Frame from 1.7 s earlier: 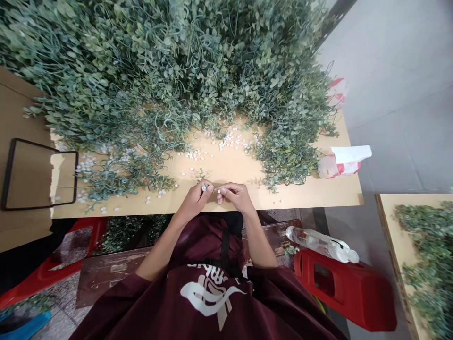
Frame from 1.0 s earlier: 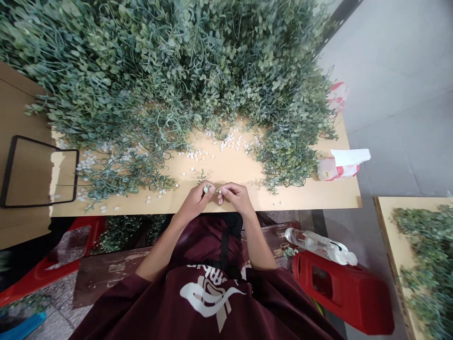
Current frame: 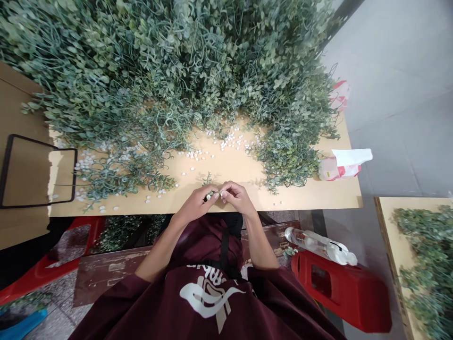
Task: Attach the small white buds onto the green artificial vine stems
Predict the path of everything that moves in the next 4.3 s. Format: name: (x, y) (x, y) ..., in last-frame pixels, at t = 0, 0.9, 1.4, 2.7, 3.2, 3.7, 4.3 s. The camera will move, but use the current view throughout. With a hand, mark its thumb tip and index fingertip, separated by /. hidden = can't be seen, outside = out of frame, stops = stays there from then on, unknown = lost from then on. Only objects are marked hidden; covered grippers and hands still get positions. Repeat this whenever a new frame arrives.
left hand: (220, 194)/(221, 197) (218, 191)/(218, 193) (218, 192)/(219, 194) (218, 195)/(217, 196) (219, 196)/(217, 197) (218, 197)/(218, 197) (216, 196)/(213, 189)
right hand: (221, 192)/(221, 195) (220, 192)/(219, 190) (220, 184)/(217, 186) (216, 171)/(216, 165) (207, 177)/(204, 175) (208, 174)/(206, 172) (213, 176)/(213, 177)

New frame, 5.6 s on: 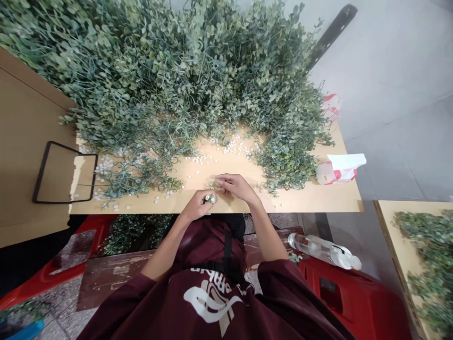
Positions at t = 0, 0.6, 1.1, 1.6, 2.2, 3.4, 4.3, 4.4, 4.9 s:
green artificial vine sprig: (211, 196) (209, 191) (210, 189) (208, 187) (214, 193) stops
small white bud: (217, 179) (216, 187) (221, 185) (230, 183) (224, 188) (223, 191) stops
left hand: (212, 203)/(211, 206) (212, 197)/(215, 196) (217, 189)/(220, 183) (213, 186)/(215, 178) (221, 191)/(221, 194) (222, 194)/(221, 200) stops
right hand: (218, 183)/(214, 179) (217, 190)/(215, 190) (224, 189)/(221, 187) (232, 186)/(229, 183) (227, 190)/(223, 187) (225, 190)/(223, 193) stops

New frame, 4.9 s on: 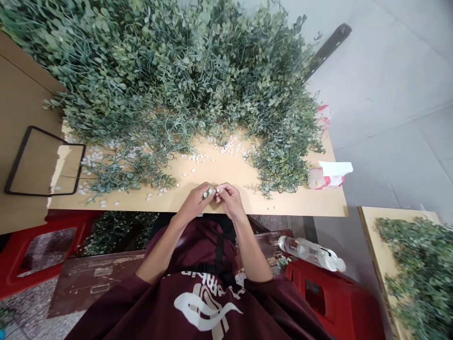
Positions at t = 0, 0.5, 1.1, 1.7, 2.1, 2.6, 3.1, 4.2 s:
green artificial vine sprig: (209, 193) (208, 194) (208, 194) (208, 195) (211, 198) (257, 211) (255, 214) hidden
left hand: (216, 191)/(215, 197) (215, 192)/(216, 198) (217, 193)/(216, 198) (217, 194)/(218, 198) (219, 197)/(219, 200) (232, 175)/(235, 164) (238, 119)/(237, 116) (246, 115)/(243, 114)
right hand: (219, 188)/(217, 191) (221, 190)/(219, 189) (219, 191)/(219, 192) (218, 192)/(216, 191) (221, 197)/(218, 197) (274, 220)/(271, 219) (258, 222)/(256, 219) (254, 216)/(252, 213)

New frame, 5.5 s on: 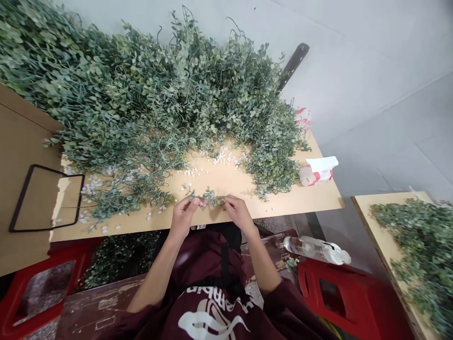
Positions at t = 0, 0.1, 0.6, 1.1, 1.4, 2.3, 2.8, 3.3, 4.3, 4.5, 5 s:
green artificial vine sprig: (207, 199) (206, 199) (195, 203) (197, 205) (197, 208) (199, 208) (199, 207) (200, 209) (202, 207) (200, 208) (197, 200)
small white bud: hidden hidden hidden hidden (209, 186) (206, 198) (207, 197) (207, 198) (205, 198) (202, 197) hidden
left hand: (198, 200)/(201, 205) (198, 197)/(199, 194) (193, 199)/(195, 195) (198, 195)/(203, 190) (200, 196)/(204, 201) (204, 199)/(207, 208) (205, 199)/(206, 208) (206, 200)/(207, 209) (204, 197)/(204, 207) (202, 196)/(202, 206) (203, 199)/(195, 194)
right hand: (222, 202)/(215, 203) (221, 202)/(213, 202) (229, 166)/(228, 161) (227, 167)/(226, 169) (210, 186)/(210, 185) (207, 196)/(206, 200) (208, 195)/(207, 199) (208, 197)/(209, 200) (205, 198)/(207, 200) (204, 197)/(204, 199) (203, 168)/(200, 167)

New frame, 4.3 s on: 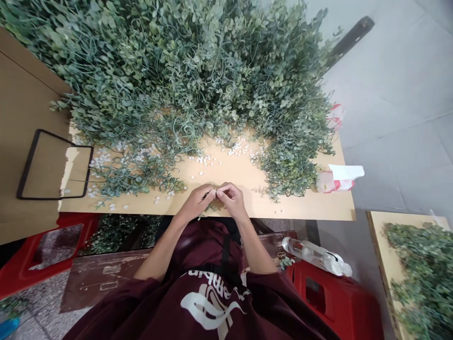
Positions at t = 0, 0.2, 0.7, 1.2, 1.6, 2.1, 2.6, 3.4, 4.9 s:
green artificial vine sprig: (212, 200) (211, 201) (209, 192) (215, 191) (214, 194) (210, 193) (211, 194) (210, 195) (209, 198)
small white bud: hidden hidden hidden (226, 179) (227, 187) (222, 188) (222, 188) (220, 189) (218, 190)
left hand: (217, 191)/(214, 200) (214, 189)/(212, 198) (215, 192)/(206, 185) (218, 193)/(215, 187) (213, 194)/(222, 186) (215, 190)/(216, 189) (215, 191)/(219, 189) (214, 193)/(217, 193) (216, 192)/(217, 195)
right hand: (218, 192)/(218, 193) (216, 191)/(216, 192) (218, 158)/(214, 156) (225, 180)/(225, 178) (229, 188)/(227, 188) (224, 188)/(222, 190) (223, 189)/(222, 190) stops

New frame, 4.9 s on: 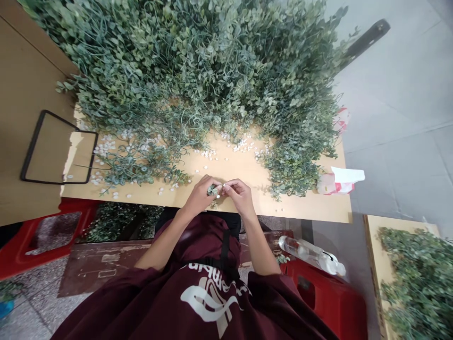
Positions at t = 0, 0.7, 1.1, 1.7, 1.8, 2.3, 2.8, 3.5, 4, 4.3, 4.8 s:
green artificial vine sprig: (213, 192) (196, 187) (197, 193) (210, 202) (213, 201) (219, 189) (223, 189) (221, 193) stops
small white bud: hidden hidden (216, 168) (242, 189) (242, 190) (240, 191) (242, 191) (228, 192) (223, 192) stops
left hand: (221, 187)/(221, 190) (200, 178)/(197, 176) (203, 184)/(195, 186) (215, 204)/(214, 193) (215, 208)/(216, 194) (213, 207)/(224, 199) (224, 197)/(224, 197) (222, 196)/(222, 200) (221, 196)/(219, 203) stops
right hand: (226, 186)/(225, 186) (209, 170)/(204, 165) (215, 170)/(216, 173) (245, 192)/(241, 188) (245, 192)/(241, 190) (242, 193)/(238, 188) (243, 192)/(238, 189) (229, 192)/(228, 195) (224, 191)/(223, 194) stops

